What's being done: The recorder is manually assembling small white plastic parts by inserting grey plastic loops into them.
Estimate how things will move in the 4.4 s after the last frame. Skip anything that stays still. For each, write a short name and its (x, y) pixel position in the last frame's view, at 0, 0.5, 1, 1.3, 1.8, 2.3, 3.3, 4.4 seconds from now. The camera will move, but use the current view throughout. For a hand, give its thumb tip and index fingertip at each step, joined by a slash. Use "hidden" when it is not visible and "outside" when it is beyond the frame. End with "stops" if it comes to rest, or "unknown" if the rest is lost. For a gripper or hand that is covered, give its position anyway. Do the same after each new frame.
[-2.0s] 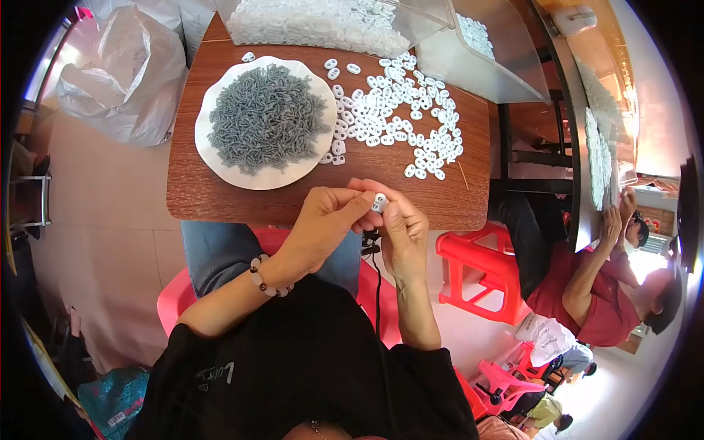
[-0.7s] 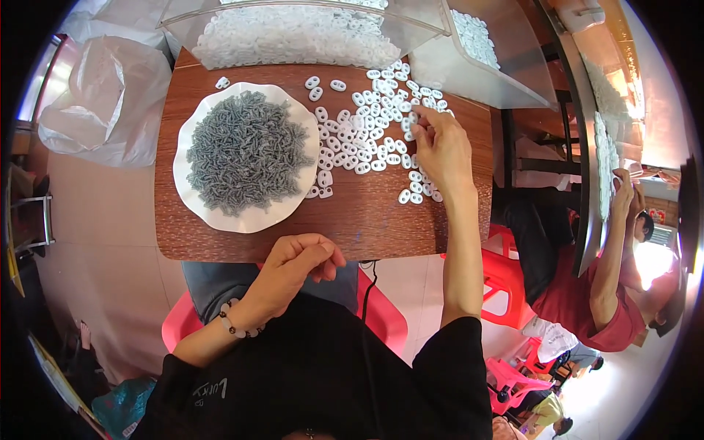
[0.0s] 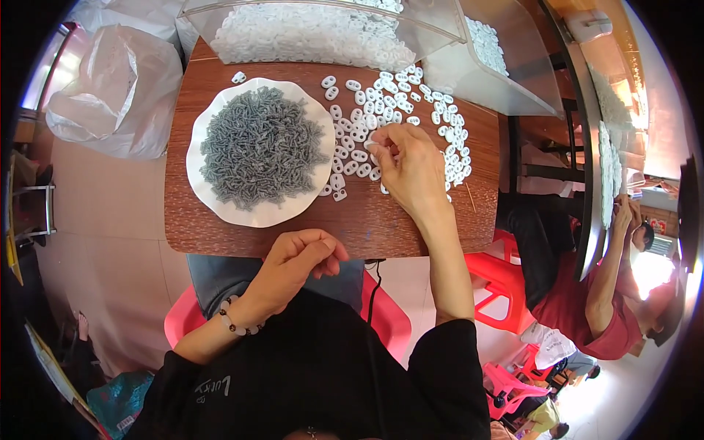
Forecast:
white oval plastic shell: (370, 144) (371, 210) (363, 245) (353, 245) hidden hidden hidden (333, 238)
left hand: (332, 243)/(344, 262) (349, 211)/(367, 219) (362, 254)/(368, 238) (353, 254)/(359, 241) (334, 245)/(337, 244) (337, 229)/(347, 232) (235, 187)/(232, 176) (335, 220)/(340, 232)
right hand: (380, 149)/(381, 138) (379, 207)/(381, 201) (372, 253)/(372, 236) (363, 247)/(363, 233) (362, 131)/(360, 120) (392, 153)/(384, 135) (355, 240)/(351, 232) (348, 236)/(346, 231)

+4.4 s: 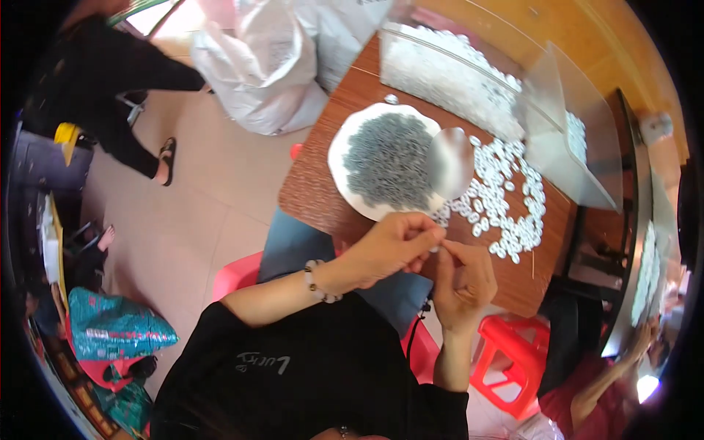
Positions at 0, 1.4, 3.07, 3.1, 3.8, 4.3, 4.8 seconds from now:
white oval plastic shell: (433, 249) (397, 224) hidden hidden hidden (433, 268) (405, 263)
small white plastic insert: hidden hidden (449, 268) (449, 268) (443, 269) (451, 266) (469, 253)
left hand: (442, 234)/(439, 247) (400, 206)/(400, 219) (443, 265)/(438, 267) (443, 266)/(438, 266) (440, 266)/(433, 268) (437, 258)/(437, 260) (421, 263)/(416, 260)
right hand: (447, 251)/(448, 245) (432, 217)/(433, 215) (453, 272)/(454, 270) (454, 272)/(454, 270) (447, 273)/(449, 271) (455, 271)/(455, 268) (474, 256)/(470, 251)

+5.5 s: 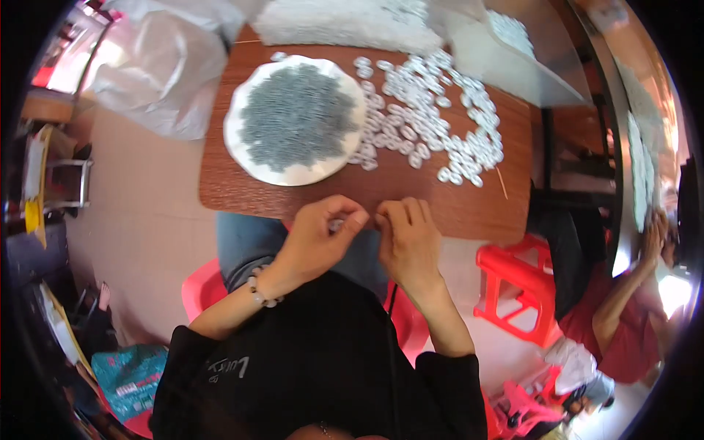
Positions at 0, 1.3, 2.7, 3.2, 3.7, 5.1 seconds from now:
white oval plastic shell: (336, 224) hidden (322, 232) (321, 235) (322, 233) hidden
left hand: (364, 216)/(364, 214) (349, 237)/(356, 244) (346, 229)/(345, 234) (346, 232)/(339, 235) (346, 230)/(341, 234) (355, 227)/(358, 230)
right hand: (383, 217)/(384, 215) (362, 235)/(367, 235) (366, 235)/(369, 227) (359, 237)/(364, 231) (357, 235)/(360, 228) (370, 230)/(371, 224)

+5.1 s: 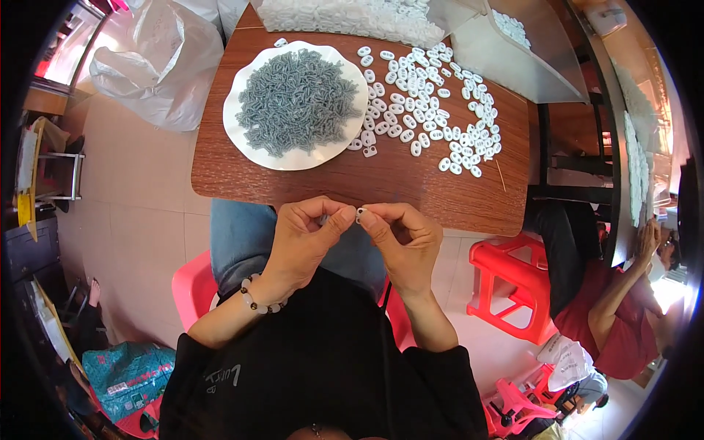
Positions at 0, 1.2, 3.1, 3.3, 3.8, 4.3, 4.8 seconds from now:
white oval plastic shell: hidden hidden (359, 224) (359, 224) (362, 225) (364, 229) (368, 245)
small white plastic insert: (361, 214) (403, 216) (380, 236) (379, 236) (379, 235) (370, 232) (376, 251)
small grey spring: (356, 216) hidden (371, 233) (371, 234) (372, 234) hidden hidden
left hand: (351, 213)/(355, 217) (384, 223)/(393, 206) (349, 219)/(360, 214) (349, 221)/(359, 214) (351, 224)/(360, 215) (355, 230)/(364, 220) (357, 242)/(369, 237)
right hand: (367, 217)/(368, 210) (411, 217)/(406, 212) (387, 235)/(386, 234) (386, 233)/(387, 236) (386, 230)/(387, 234) (377, 231)/(377, 234) (381, 258)/(362, 215)

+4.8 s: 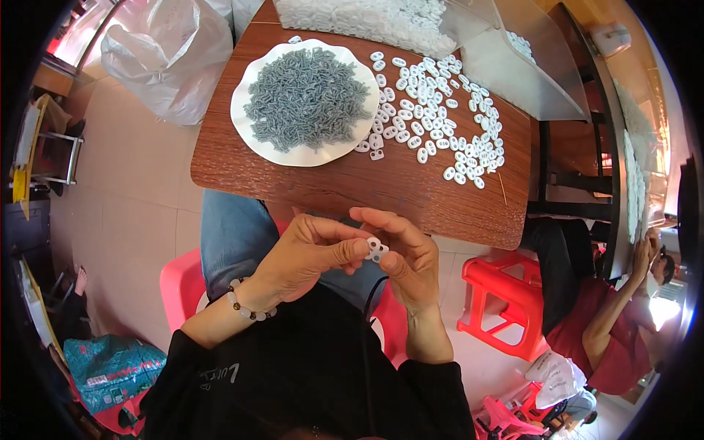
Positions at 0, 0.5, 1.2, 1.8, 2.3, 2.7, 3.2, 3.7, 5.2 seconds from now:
white oval plastic shell: (372, 247) (370, 258) (366, 267) (372, 245) (387, 219) (397, 216) (481, 149) hidden hidden
small white plastic insert: (381, 254) (378, 263) (371, 271) hidden hidden hidden hidden hidden hidden
left hand: (361, 243)/(373, 240) (361, 257)/(370, 254) (364, 266)/(370, 262) (368, 246)/(375, 252) (375, 210)/(387, 229) (391, 209)/(403, 221) (388, 197)/(405, 192) (360, 210)/(374, 213) (301, 128)/(301, 111)
right hand: (387, 260)/(367, 217) (380, 279)/(353, 235) (364, 284)/(351, 248) (366, 255)/(354, 233) (407, 224)/(373, 194) (402, 221)/(392, 192) (497, 149)/(483, 137) (493, 101)/(495, 95) (441, 101)/(448, 99)

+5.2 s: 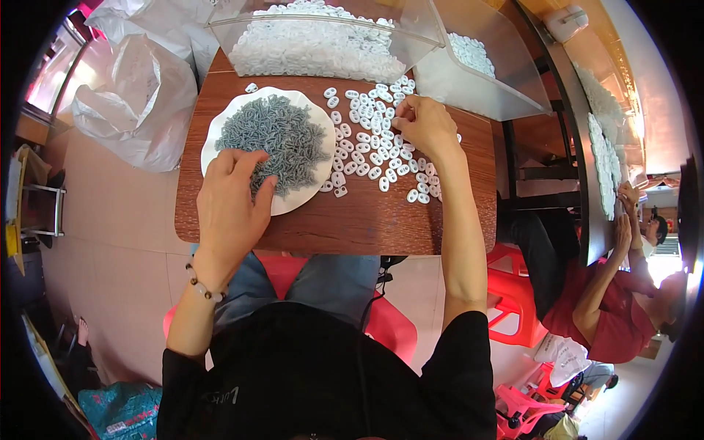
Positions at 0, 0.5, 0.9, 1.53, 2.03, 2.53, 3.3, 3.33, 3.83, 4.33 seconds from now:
small white plastic insert: hidden hidden hidden hidden hidden (297, 164) (356, 232) (358, 235) (360, 249) (351, 246)
small grey spring: hidden hidden hidden (273, 159) (272, 158) (302, 188) (349, 232) (351, 235) (355, 250) (348, 247)
left hand: (268, 179)/(265, 163) (270, 168)/(267, 166) (265, 145)/(266, 145) (266, 156)/(267, 155) (266, 161)/(266, 159) (240, 146)/(252, 163) (343, 229)/(345, 236) (345, 232)/(346, 239) (350, 246)/(348, 255) (345, 242)/(342, 251)
right hand: (400, 124)/(406, 121) (414, 143)/(420, 141) (395, 172)/(396, 168) (282, 162)/(280, 167) (278, 160)/(279, 169) (282, 165)/(286, 161) (362, 230)/(361, 228) (365, 234)/(363, 232) (366, 251)/(366, 247) (358, 249)/(359, 248)

